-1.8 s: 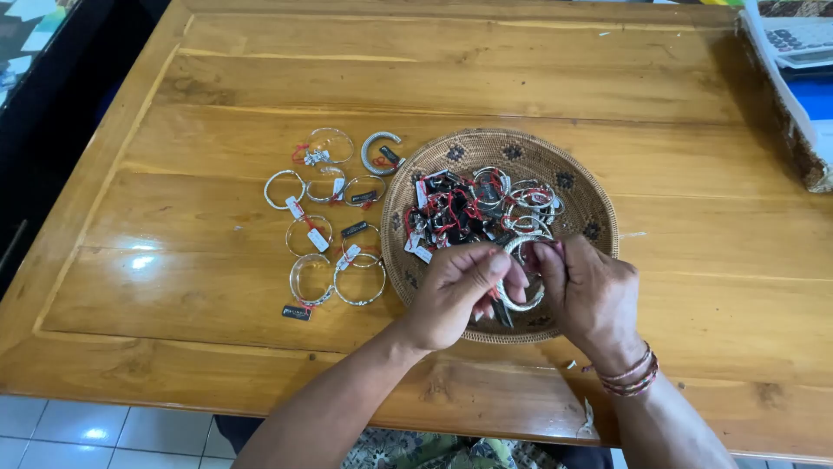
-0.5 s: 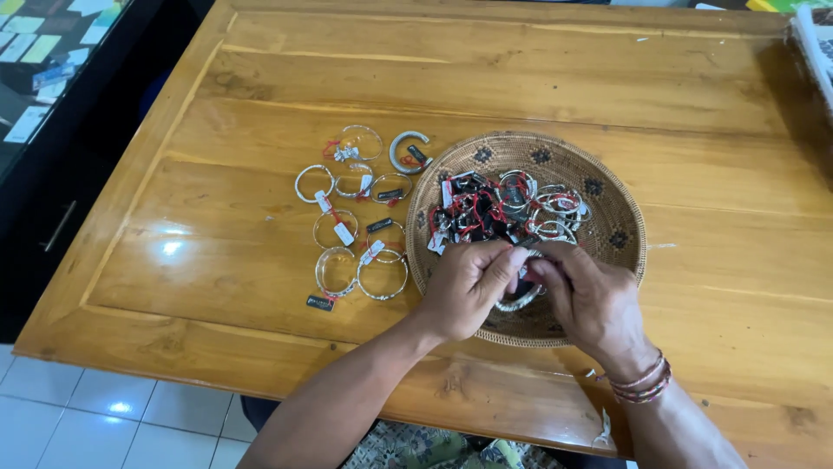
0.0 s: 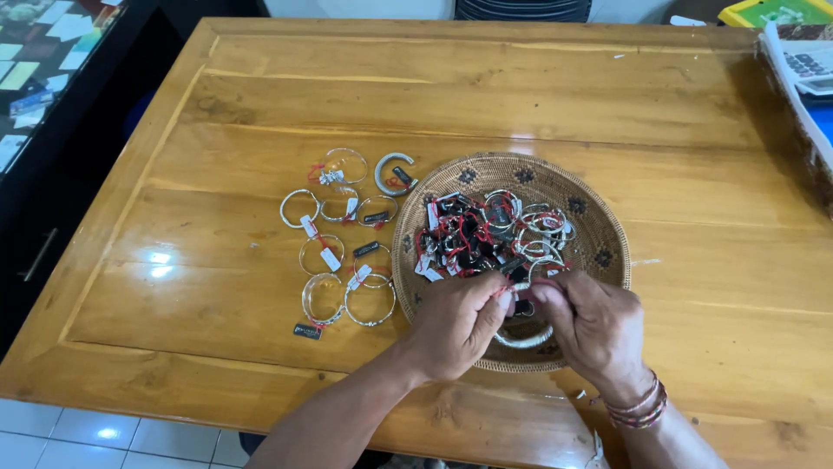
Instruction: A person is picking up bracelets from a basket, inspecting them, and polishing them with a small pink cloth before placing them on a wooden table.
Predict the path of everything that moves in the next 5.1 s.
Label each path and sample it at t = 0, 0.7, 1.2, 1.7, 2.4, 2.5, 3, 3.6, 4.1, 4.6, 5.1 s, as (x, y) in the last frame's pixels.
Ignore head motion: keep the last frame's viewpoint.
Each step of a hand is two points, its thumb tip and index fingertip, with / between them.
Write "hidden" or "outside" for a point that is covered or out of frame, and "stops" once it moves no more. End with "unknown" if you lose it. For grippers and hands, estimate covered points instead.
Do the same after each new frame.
thick silver bangle: (523, 317) (512, 304) (522, 287) (516, 277) (507, 272) (509, 276) (517, 283) (535, 270) (507, 279) (494, 265) (520, 259)
small pink polishing cloth: (527, 297) (524, 294) (536, 291) (520, 275) (521, 315) (530, 297) (540, 287) (543, 279) (520, 284) hidden hidden
left hand: (502, 294)/(504, 313) (491, 283)/(502, 309) (505, 261)/(508, 288) (490, 261)/(500, 284) (485, 265)/(480, 292) (490, 280)/(489, 297) (499, 280)/(501, 300) (524, 272)/(532, 302) (498, 256)/(499, 296) (483, 252)/(480, 292) (504, 251)/(514, 267)
right hand: (546, 292)/(544, 292) (531, 287)/(518, 271) (538, 275)/(527, 269) (519, 272)/(537, 283) (508, 295)/(515, 296) (517, 279)/(545, 271) (515, 280)/(532, 265) (543, 265)/(548, 282) (511, 280)/(534, 308) (495, 311)/(489, 299) (512, 293)/(501, 275)

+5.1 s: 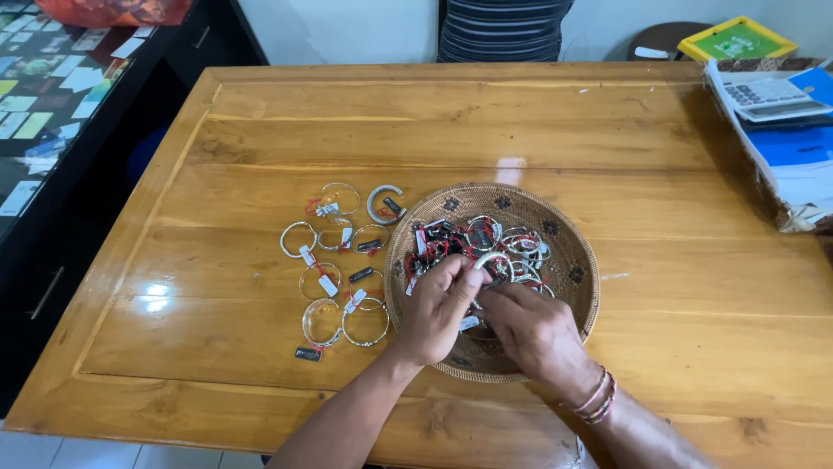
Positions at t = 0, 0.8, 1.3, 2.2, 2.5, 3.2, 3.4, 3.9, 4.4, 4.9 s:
thick silver bangle: (491, 278) (480, 277) (486, 282) (528, 270) (534, 266) (492, 291) (497, 309) (493, 307) (496, 275) (491, 275)
small pink polishing cloth: hidden hidden (489, 286) (503, 289) (524, 295) (493, 328) (501, 318) (490, 309) (544, 257) (499, 282)
left hand: (476, 271)/(487, 285) (465, 270)/(479, 277) (475, 274)/(486, 268) (490, 292)/(487, 293) (495, 295)/(495, 277) (472, 279)/(487, 264) (481, 283)/(494, 267) (467, 285)/(480, 260) (473, 273)/(487, 276) (470, 276)/(480, 286)
right hand: (487, 308)/(476, 292) (481, 314)/(469, 288) (480, 316)/(484, 315) (505, 300)/(497, 286) (542, 292)/(518, 307) (504, 319)/(490, 344) (524, 306)/(513, 314) (516, 311)/(500, 296) (548, 270)/(553, 257) (495, 308)/(489, 281)

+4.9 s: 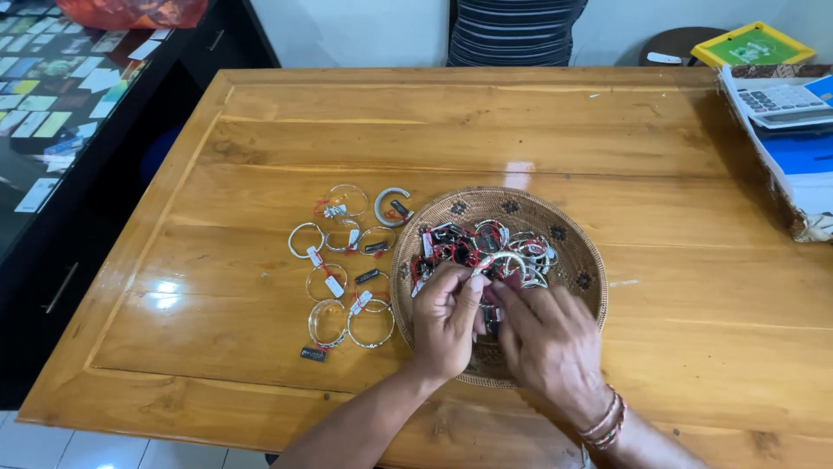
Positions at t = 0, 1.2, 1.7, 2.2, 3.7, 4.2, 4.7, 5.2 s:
thick silver bangle: (500, 279) (478, 281) (473, 283) (472, 284) (487, 283) stops
small pink polishing cloth: (508, 285) (486, 278) (481, 292) (481, 291) (495, 279) (488, 309) (491, 293) (494, 278)
left hand: (478, 279)/(488, 290) (467, 270)/(473, 296) (466, 273)/(465, 302) (467, 273)/(465, 306) (475, 275)/(482, 299) (488, 281)/(484, 305) (485, 279)/(486, 299) (481, 277)/(480, 298)
right hand: (503, 311)/(498, 284) (492, 301)/(480, 279) (487, 326)/(469, 295) (481, 317)/(471, 295) (508, 291)/(507, 289) (482, 327)/(473, 311) (487, 304)/(485, 287) (511, 303)/(488, 287)

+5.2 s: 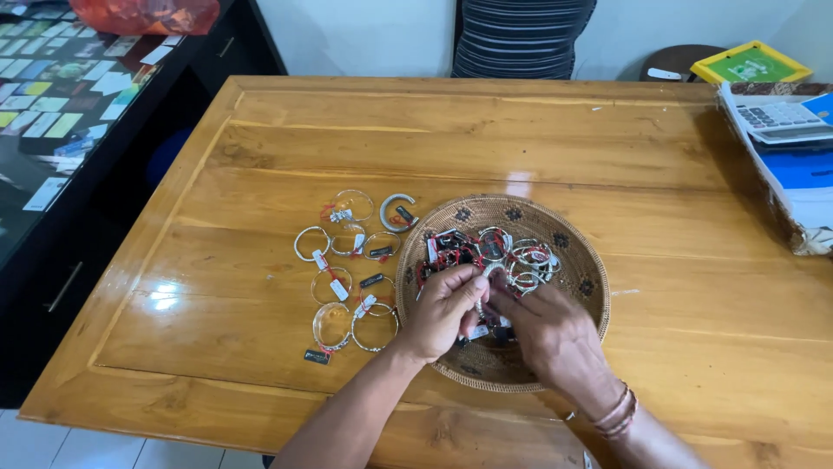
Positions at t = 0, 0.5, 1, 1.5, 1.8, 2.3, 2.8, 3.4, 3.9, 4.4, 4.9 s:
small pink polishing cloth: (497, 283) (489, 303) (493, 290) (496, 277) hidden hidden hidden hidden (497, 287) stops
left hand: (485, 281)/(484, 302) (481, 272)/(487, 296) (488, 276)/(497, 290) (481, 279)/(487, 286) (486, 281)/(491, 291) (500, 288)/(505, 293) (487, 280)/(497, 288) (488, 284)/(493, 298) (487, 283)/(492, 300) (481, 279)/(480, 301) (482, 274)/(487, 299)
right hand: (515, 308)/(492, 291) (496, 322)/(479, 300) (505, 310)/(504, 300) (513, 298)/(503, 288) (522, 297)/(504, 287) (502, 317)/(501, 316) (510, 305)/(513, 308) (492, 325)/(490, 296) (509, 304)/(494, 296) (493, 317)/(488, 295) (497, 316)/(488, 303)

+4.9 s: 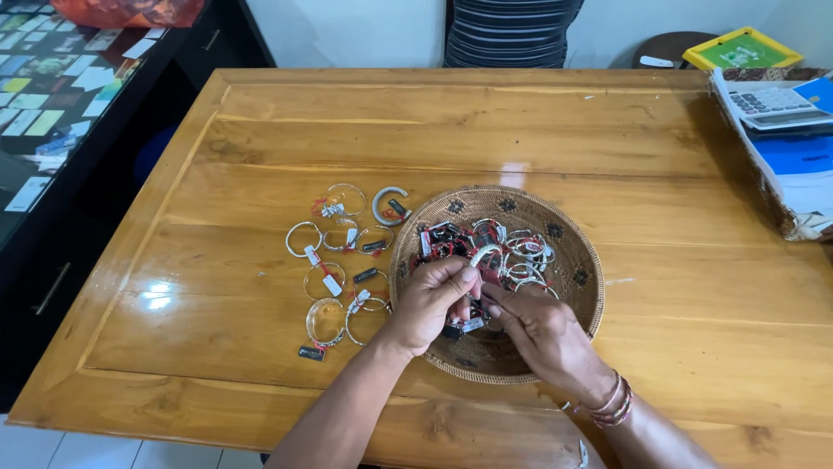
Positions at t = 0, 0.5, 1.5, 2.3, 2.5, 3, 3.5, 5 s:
thick silver bangle: (485, 271) (479, 265) (333, 196) (357, 257) stops
small pink polishing cloth: (492, 284) (492, 286) (533, 268) (546, 259) (546, 256) (530, 267) (537, 271) hidden
left hand: (476, 268)/(481, 293) (460, 260)/(467, 287) (342, 214)/(329, 236) (337, 284)/(354, 287) (348, 281)/(349, 292) (432, 236)/(431, 233) (451, 279)/(448, 263) (472, 256)/(470, 255)
right hand: (492, 310)/(482, 297) (510, 302)/(489, 294) (553, 284)/(534, 271) (566, 267)/(566, 258) (569, 264)/(568, 257) (559, 273)/(551, 265) (561, 277)/(557, 269) (566, 275)/(568, 307)

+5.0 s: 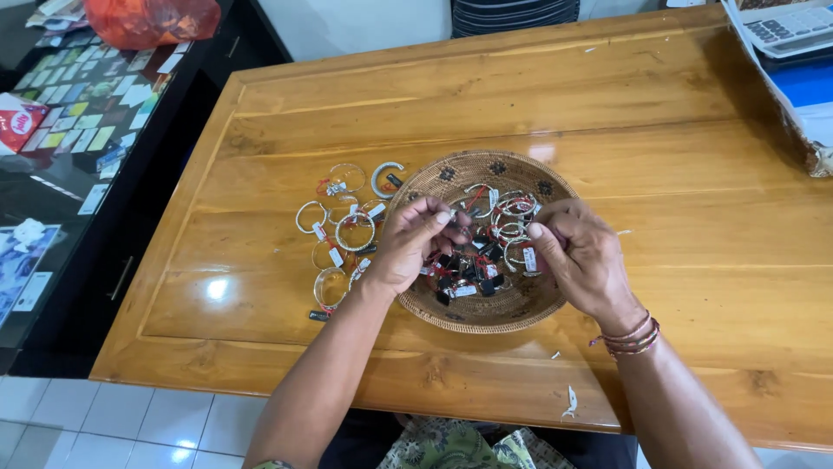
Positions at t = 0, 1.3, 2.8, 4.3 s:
small silver ring with red string and tag: (452, 216) (462, 268) (464, 275) (479, 268)
left hand: (447, 216)/(447, 215) (471, 272)/(481, 262) (423, 311)/(429, 287) (479, 284)/(475, 274)
right hand: (536, 226)/(544, 258) (474, 261)/(494, 260) (477, 265)/(478, 262) (489, 255)/(478, 254)

